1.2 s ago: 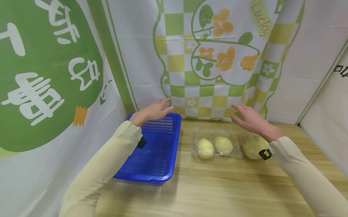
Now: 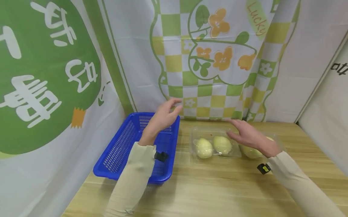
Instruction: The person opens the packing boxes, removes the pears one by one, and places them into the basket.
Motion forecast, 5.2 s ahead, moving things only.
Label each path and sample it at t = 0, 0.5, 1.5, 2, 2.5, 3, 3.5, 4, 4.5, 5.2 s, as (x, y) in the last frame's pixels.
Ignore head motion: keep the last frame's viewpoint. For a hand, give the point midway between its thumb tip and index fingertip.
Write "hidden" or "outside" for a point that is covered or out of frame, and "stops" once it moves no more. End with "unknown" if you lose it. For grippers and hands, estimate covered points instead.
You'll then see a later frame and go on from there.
left hand: (178, 104) (188, 113) (211, 134) (206, 147) (197, 147) (191, 146) (190, 146) (190, 147) (188, 145) (187, 144)
right hand: (220, 126) (217, 138) (214, 147) (214, 147) (214, 148) (215, 149) (217, 150) (218, 150) (216, 150) (212, 150)

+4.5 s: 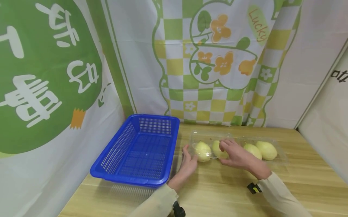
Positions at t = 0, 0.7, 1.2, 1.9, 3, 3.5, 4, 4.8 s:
right hand: (216, 154) (211, 154) (212, 153) (212, 154) (216, 151) (215, 150) (219, 144) (218, 125)

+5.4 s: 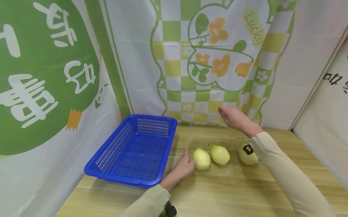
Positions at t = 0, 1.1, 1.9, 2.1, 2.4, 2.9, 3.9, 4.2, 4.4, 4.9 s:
left hand: (183, 153) (184, 152) (190, 150) (194, 148) (197, 143) (192, 132) (163, 124) (144, 124) (133, 124) (115, 126)
right hand: (213, 113) (220, 114) (215, 117) (213, 119) (208, 127) (204, 134) (191, 148) (191, 148) (192, 148) (189, 153)

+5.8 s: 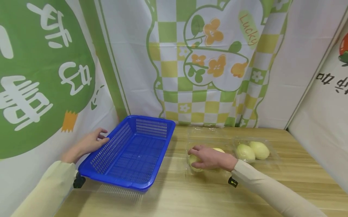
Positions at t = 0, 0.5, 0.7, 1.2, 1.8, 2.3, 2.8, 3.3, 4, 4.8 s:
pale yellow pear: (196, 162) (196, 161) (196, 161) (197, 161) (199, 161) (200, 156) (197, 142) (184, 134) (162, 131) (146, 138)
left hand: (106, 135) (111, 136) (113, 137) (115, 136) (117, 134) stops
right hand: (185, 157) (184, 158) (184, 158) (184, 158) (186, 160) (187, 154) (182, 140) (168, 132) (147, 130) (131, 136)

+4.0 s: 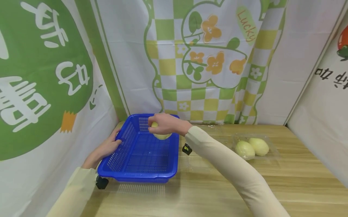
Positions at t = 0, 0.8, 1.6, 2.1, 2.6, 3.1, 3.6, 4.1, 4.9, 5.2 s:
pale yellow pear: (161, 130) (145, 137) (143, 142) stops
right hand: (146, 129) (130, 135) (130, 137) (132, 136) (132, 133) (137, 131) (146, 121) (157, 118) (178, 130) (184, 132)

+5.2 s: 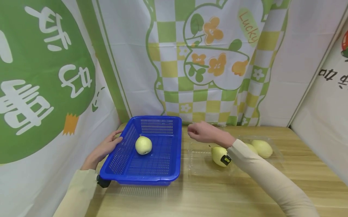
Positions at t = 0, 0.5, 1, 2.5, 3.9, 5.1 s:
pale yellow pear: (220, 156) (220, 156) (220, 156) (219, 157) (219, 152) (206, 135)
right hand: (186, 134) (194, 138) (200, 144) (204, 154) (204, 150) (192, 133)

